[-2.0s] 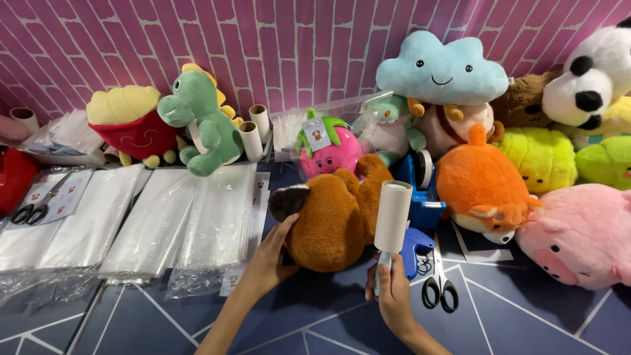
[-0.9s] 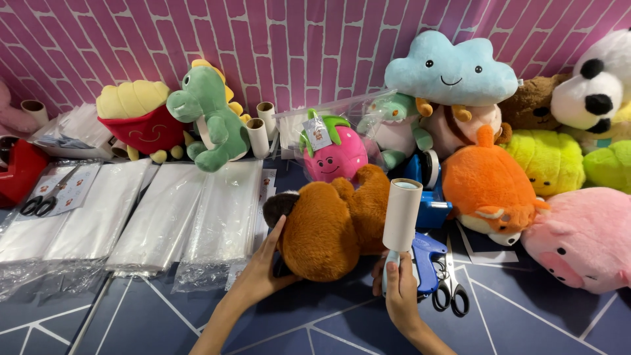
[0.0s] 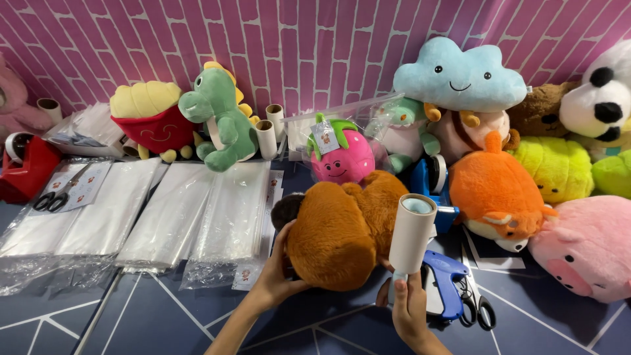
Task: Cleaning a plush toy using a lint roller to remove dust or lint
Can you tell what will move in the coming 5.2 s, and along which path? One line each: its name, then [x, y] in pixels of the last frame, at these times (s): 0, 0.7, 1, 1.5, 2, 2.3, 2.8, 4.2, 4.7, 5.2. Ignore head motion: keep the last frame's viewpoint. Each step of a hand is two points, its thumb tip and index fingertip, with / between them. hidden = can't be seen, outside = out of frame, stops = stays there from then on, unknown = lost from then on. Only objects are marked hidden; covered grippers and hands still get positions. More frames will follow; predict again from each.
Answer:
brown plush toy: [342, 230] [305, 249] [322, 235] [337, 233] [338, 233] [337, 233] [338, 233] [344, 230] stops
white lint roller with light blue handle: [410, 243] [367, 229] [384, 232] [378, 243] [370, 249] [317, 272] [323, 268] [357, 263] [383, 250] [381, 239]
left hand: [317, 284]/[294, 223] [282, 302]/[255, 239] [304, 282]/[273, 222] [314, 281]/[283, 231] [314, 283]/[285, 231] [311, 281]/[284, 231] [314, 287]/[279, 226] [313, 281]/[277, 222] [312, 278]/[274, 220] [312, 277]/[272, 219]
right hand: [400, 279]/[389, 259] [367, 271]/[361, 243] [387, 274]/[382, 275] [392, 286]/[388, 277] [384, 296]/[382, 279] [343, 313]/[344, 296] [344, 315]/[347, 292] [367, 310]/[369, 295] [383, 293]/[384, 286] [392, 283]/[393, 273]

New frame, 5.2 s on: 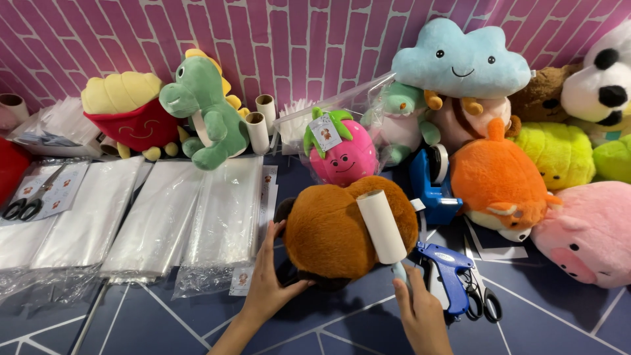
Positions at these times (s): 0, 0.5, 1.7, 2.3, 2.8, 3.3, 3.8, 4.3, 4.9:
white lint roller with light blue handle: [384, 236] [403, 229] [402, 233] [385, 233] [399, 231] [407, 235] [402, 254] [412, 246] [413, 243]
right hand: [398, 282]/[397, 270] [415, 277]/[416, 261] [408, 278]/[404, 272] [399, 276]/[387, 275] [409, 275]/[390, 275] [412, 281]/[396, 277] [417, 297]/[401, 293] [420, 290]/[406, 286] [423, 287]/[409, 281]

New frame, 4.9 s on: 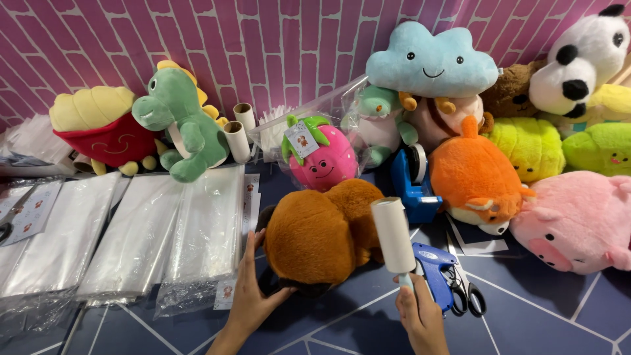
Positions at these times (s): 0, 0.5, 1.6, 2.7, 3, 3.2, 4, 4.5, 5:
white lint roller with light blue handle: [395, 244] [367, 250] [367, 235] [361, 245] [376, 241] [366, 244] [368, 245] [376, 240] [362, 247]
right hand: [407, 287]/[394, 281] [387, 288]/[375, 289] [384, 275]/[379, 277] [375, 284]/[365, 284] [385, 281]/[374, 280] [383, 283]/[370, 282] [381, 286]/[369, 281] [382, 283]/[372, 282] [375, 287]/[364, 286]

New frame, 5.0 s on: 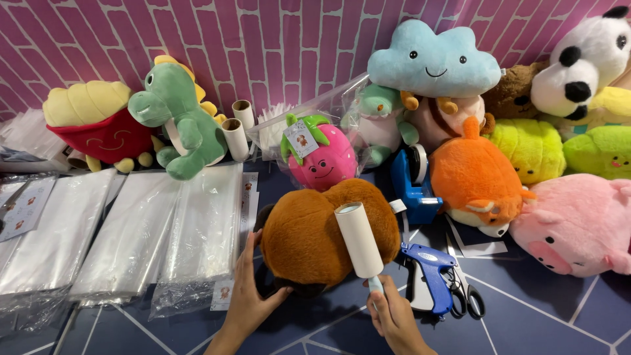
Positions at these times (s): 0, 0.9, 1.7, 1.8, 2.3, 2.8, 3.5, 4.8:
white lint roller with light blue handle: [362, 248] [394, 236] [367, 244] [391, 239] [391, 242] [374, 245] [389, 241] [389, 240]
right hand: [375, 288]/[363, 287] [394, 280]/[380, 275] [383, 289]/[369, 280] [396, 283]/[382, 277] [391, 283]/[379, 280] [378, 286]/[368, 285] [389, 284]/[377, 278] [389, 281]/[378, 283]

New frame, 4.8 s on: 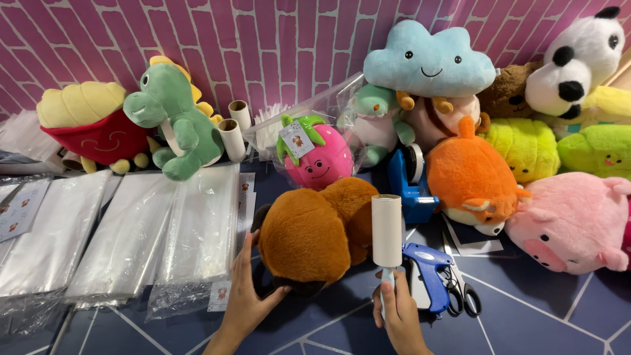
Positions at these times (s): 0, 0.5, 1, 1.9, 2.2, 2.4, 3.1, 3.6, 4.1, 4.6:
white lint roller with light blue handle: [386, 240] [387, 240] [376, 242] [369, 243] [393, 238] [360, 248] [385, 244] [364, 246] [370, 248] [360, 248]
right hand: [386, 281]/[376, 283] [383, 281]/[373, 283] [379, 283]/[371, 282] [376, 285]/[369, 280] [388, 281]/[378, 277] [372, 289]/[365, 286] [387, 286]/[374, 279] [370, 289]/[363, 288] [380, 289]/[367, 285] [373, 288]/[362, 288]

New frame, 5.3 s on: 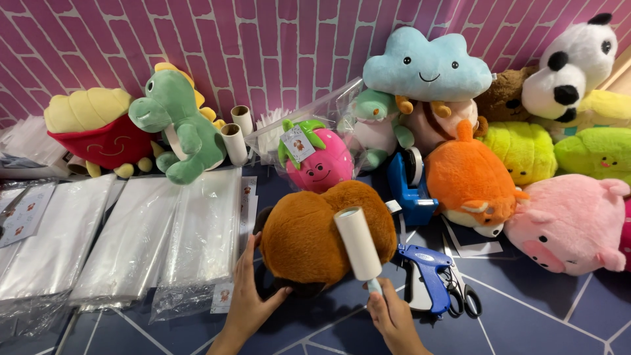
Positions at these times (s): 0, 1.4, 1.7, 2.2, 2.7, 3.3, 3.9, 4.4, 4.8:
white lint roller with light blue handle: [361, 251] [374, 254] [377, 253] [362, 249] [366, 256] [364, 246] [371, 247] [383, 247] [370, 245]
right hand: [374, 292]/[363, 290] [377, 294]/[372, 297] [379, 294]/[374, 294] [373, 290]/[364, 286] [375, 295]/[370, 295] [375, 287]/[372, 283] [381, 291]/[371, 284] [386, 289]/[375, 280] [380, 289]/[371, 284]

